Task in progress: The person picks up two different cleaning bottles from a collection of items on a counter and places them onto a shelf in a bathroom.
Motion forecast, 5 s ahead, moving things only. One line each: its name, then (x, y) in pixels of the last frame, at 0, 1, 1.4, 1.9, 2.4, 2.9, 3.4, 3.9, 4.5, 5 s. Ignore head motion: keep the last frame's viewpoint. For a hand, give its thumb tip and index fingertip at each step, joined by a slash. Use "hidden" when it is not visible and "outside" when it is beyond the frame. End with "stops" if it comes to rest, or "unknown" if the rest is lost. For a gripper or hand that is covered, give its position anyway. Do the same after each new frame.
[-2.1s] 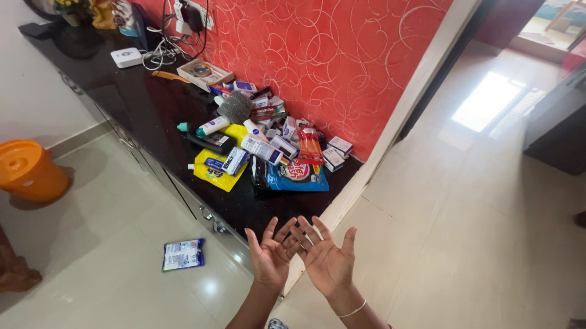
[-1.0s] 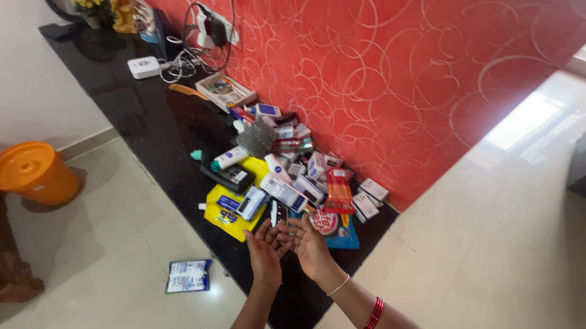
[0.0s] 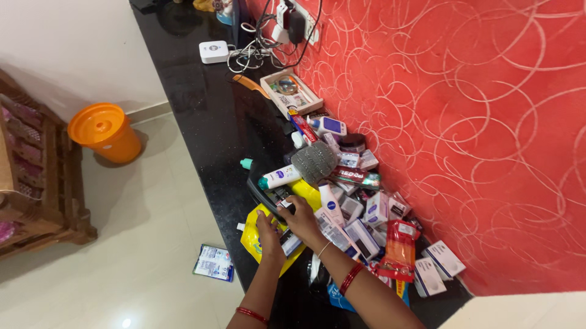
black Spic toilet cleaner bottle with teal cap: (271, 195) (272, 204) (265, 213) (291, 247) (337, 303) outside outside outside hidden hidden
left hand: (259, 214)/(266, 212) (276, 215)/(275, 216) (274, 229)/(270, 227) (304, 292)/(283, 274) outside/(318, 316) outside outside outside unknown
right hand: (279, 208)/(287, 201) (282, 211)/(291, 199) (282, 226)/(290, 212) (294, 261)/(297, 231) (324, 319)/(324, 274) outside outside outside unknown

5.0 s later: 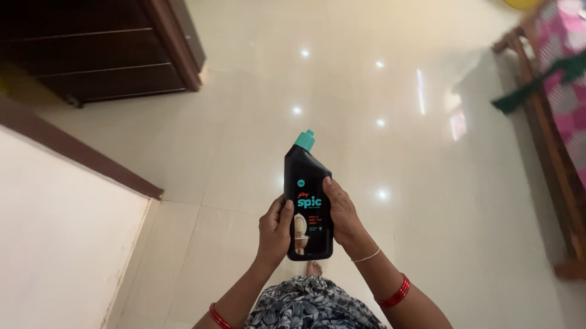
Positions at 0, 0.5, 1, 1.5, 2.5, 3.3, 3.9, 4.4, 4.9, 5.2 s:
black Spic toilet cleaner bottle with teal cap: (308, 206) (270, 184) (227, 139) (229, 95) (255, 12) outside outside outside outside outside
left hand: (290, 203)/(296, 195) (251, 180)/(256, 176) (210, 132)/(216, 133) (214, 91)/(216, 89) (245, 11)/(240, 10) outside outside outside outside outside
right hand: (327, 177)/(310, 179) (276, 151)/(263, 159) (228, 106)/(222, 117) (231, 65)/(223, 76) outside/(249, 0) outside outside outside outside outside

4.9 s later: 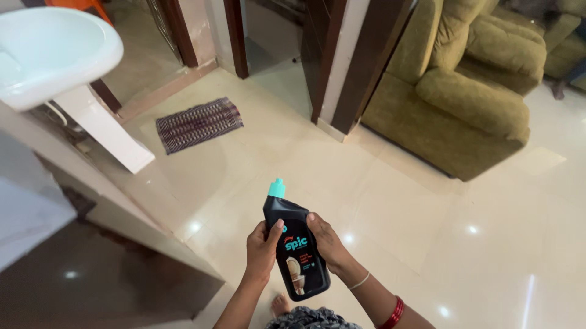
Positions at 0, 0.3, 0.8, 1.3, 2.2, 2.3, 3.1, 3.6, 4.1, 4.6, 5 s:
black Spic toilet cleaner bottle with teal cap: (297, 248) (285, 206) (276, 142) (270, 116) (200, 49) (197, 50) (183, 13) outside outside outside outside
left hand: (279, 222)/(283, 230) (268, 180)/(273, 187) (259, 127)/(262, 133) (259, 115)/(258, 116) (194, 49)/(198, 52) (191, 50)/(194, 54) (178, 9)/(180, 12) outside outside outside outside
right hand: (310, 214)/(294, 221) (298, 183)/(287, 191) (284, 136)/(280, 140) (275, 105)/(270, 110) (211, 37)/(204, 49) (207, 37)/(202, 50) (192, 5)/(187, 17) outside outside outside outside

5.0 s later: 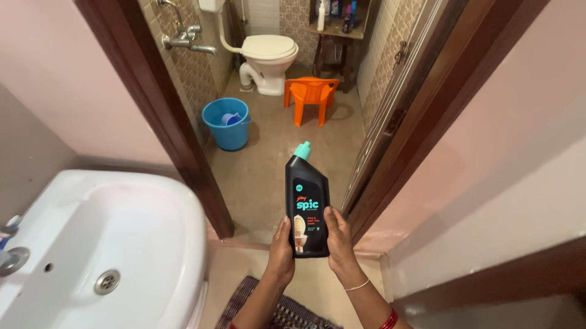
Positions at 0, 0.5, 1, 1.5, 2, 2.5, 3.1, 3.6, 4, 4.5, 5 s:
black Spic toilet cleaner bottle with teal cap: (308, 208) (318, 186) (315, 159) (292, 130) (284, 115) (301, 89) (326, 58) (336, 52) (338, 40) (341, 29) (343, 20)
left hand: (285, 217)/(300, 216) (300, 197)/(311, 193) (298, 166)/(308, 165) (276, 136)/(286, 135) (270, 121)/(280, 122) (289, 91)/(297, 94) (315, 61)/(320, 66) (325, 53)/(327, 58) (328, 41)/(330, 46) (330, 32)/(333, 36) (334, 22)/(335, 26)
right hand: (329, 208)/(317, 208) (332, 184)/(325, 185) (324, 159)/(322, 158) (296, 131)/(299, 130) (289, 114)/(290, 116) (304, 87)/(305, 90) (328, 57)/(331, 60) (337, 50)/(339, 50) (340, 36)/(342, 38) (345, 19)/(345, 23) (349, 7)/(348, 12)

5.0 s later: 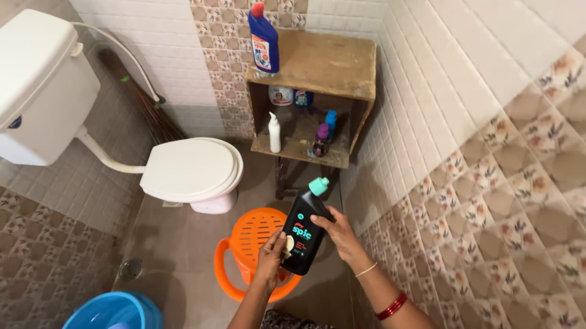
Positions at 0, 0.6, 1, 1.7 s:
black Spic toilet cleaner bottle with teal cap: (303, 233) (320, 201) (337, 189) (346, 158)
left hand: (283, 235)/(288, 230) (301, 194)/(307, 191) (312, 180)/(319, 182) (326, 156)/(335, 161)
right hand: (313, 220)/(314, 212) (323, 196)/(327, 186) (338, 188)/(345, 182) (346, 165)/(352, 158)

